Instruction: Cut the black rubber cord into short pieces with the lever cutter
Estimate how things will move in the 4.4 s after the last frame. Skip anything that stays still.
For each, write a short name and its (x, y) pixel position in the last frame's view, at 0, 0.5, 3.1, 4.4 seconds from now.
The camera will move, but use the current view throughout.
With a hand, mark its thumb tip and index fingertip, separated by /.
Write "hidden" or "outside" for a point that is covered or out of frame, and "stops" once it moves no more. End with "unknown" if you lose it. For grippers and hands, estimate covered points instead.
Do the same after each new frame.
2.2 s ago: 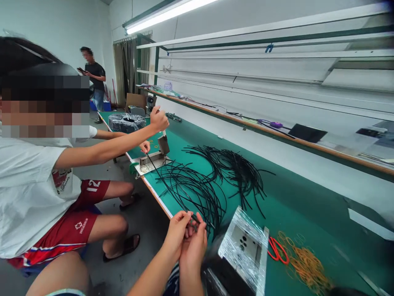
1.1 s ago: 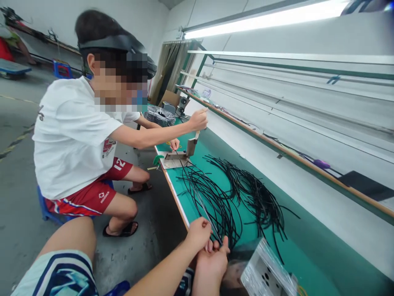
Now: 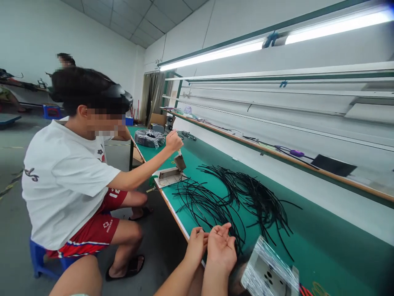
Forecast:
right hand: (233, 233)/(230, 232) (211, 256)/(205, 250) (204, 221)/(200, 216) (234, 253)/(227, 245)

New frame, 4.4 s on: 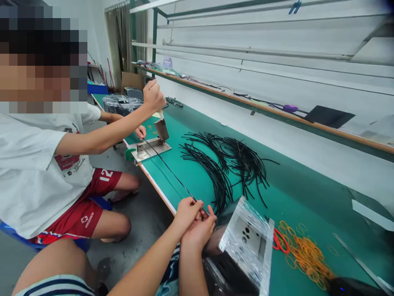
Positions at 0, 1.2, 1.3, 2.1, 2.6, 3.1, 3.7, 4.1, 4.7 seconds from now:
black rubber cord piece: hidden hidden hidden (162, 180) (159, 158) (162, 164) (176, 176) stops
left hand: (204, 200)/(201, 208) (201, 197)/(198, 203) (201, 196)/(197, 200) (175, 189)/(173, 190) (174, 190)/(172, 193) (170, 169)/(172, 171) (194, 191)/(193, 195) (206, 206)/(204, 211) (206, 209)/(202, 215)
right hand: (215, 214)/(210, 206) (217, 212)/(218, 207) (217, 211)/(217, 207) (190, 215)/(198, 210) (193, 206)/(193, 205) unknown

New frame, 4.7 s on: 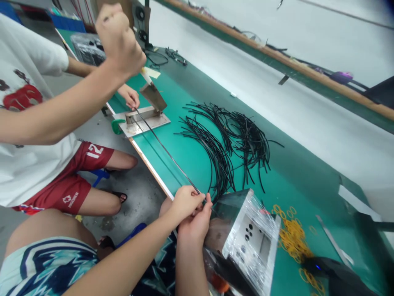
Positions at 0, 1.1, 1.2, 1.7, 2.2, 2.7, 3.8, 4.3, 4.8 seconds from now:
black rubber cord piece: hidden hidden hidden (152, 155) (153, 159) (154, 169) (180, 163) (181, 164) (175, 158)
left hand: (205, 195)/(200, 202) (174, 190)/(178, 190) (170, 192)/(174, 192) (158, 155)/(161, 159) (177, 195)/(177, 192) (170, 180)/(164, 182) (206, 183)/(200, 193) (200, 179)/(198, 190) (195, 180)/(195, 187)
right hand: (211, 201)/(208, 195) (219, 191)/(216, 186) (231, 191)/(237, 186) (193, 191)/(192, 187) (175, 194)/(171, 193) (186, 210)/(181, 199) (215, 201)/(211, 194) (213, 199)/(210, 194) (209, 196)/(206, 190)

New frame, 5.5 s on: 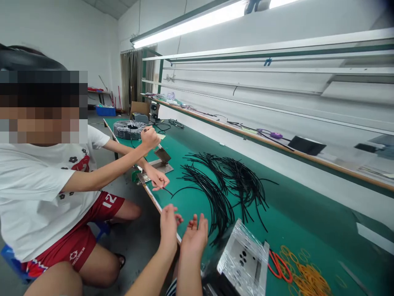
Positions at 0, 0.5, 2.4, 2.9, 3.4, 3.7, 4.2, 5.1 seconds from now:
black rubber cord piece: (166, 190) (169, 199) (180, 202) (180, 206) (183, 194) (190, 198) stops
black rubber cord piece: hidden hidden hidden hidden (152, 173) (161, 193) (170, 199) (175, 200)
right hand: (205, 215)/(204, 214) (182, 218)/(180, 216) (209, 233)/(207, 227) (210, 234)/(209, 230) (203, 232)/(202, 230) (200, 231)/(199, 231) (196, 233)/(192, 233) (204, 231)/(201, 228)

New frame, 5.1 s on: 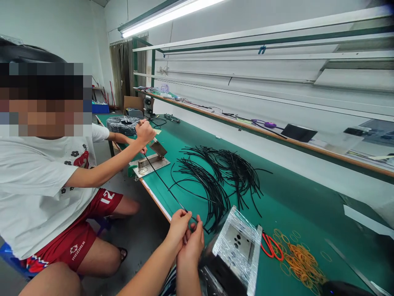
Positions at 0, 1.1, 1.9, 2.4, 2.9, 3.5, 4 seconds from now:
black rubber cord piece: (172, 193) (176, 195) (187, 179) hidden hidden hidden hidden
black rubber cord piece: hidden hidden hidden (156, 188) (164, 191) (169, 195) (179, 197)
right hand: (201, 220)/(198, 217) (204, 221)/(203, 219) (200, 222)/(198, 219) (192, 220)/(192, 219) (186, 218)/(181, 217) (196, 221)/(191, 216) (206, 221)/(204, 220)

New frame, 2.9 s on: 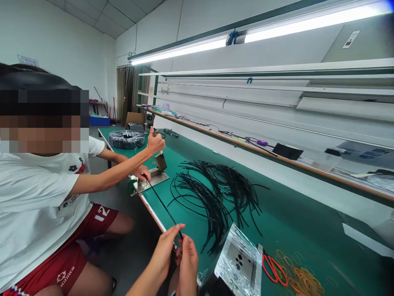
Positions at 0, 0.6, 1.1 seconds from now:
black rubber cord piece: (164, 206) (169, 211) (179, 213)
left hand: (179, 225)/(183, 226) (188, 226)/(185, 235) (188, 224)/(189, 232)
right hand: (187, 236)/(181, 235) (197, 240)/(192, 235) (206, 240)/(205, 239)

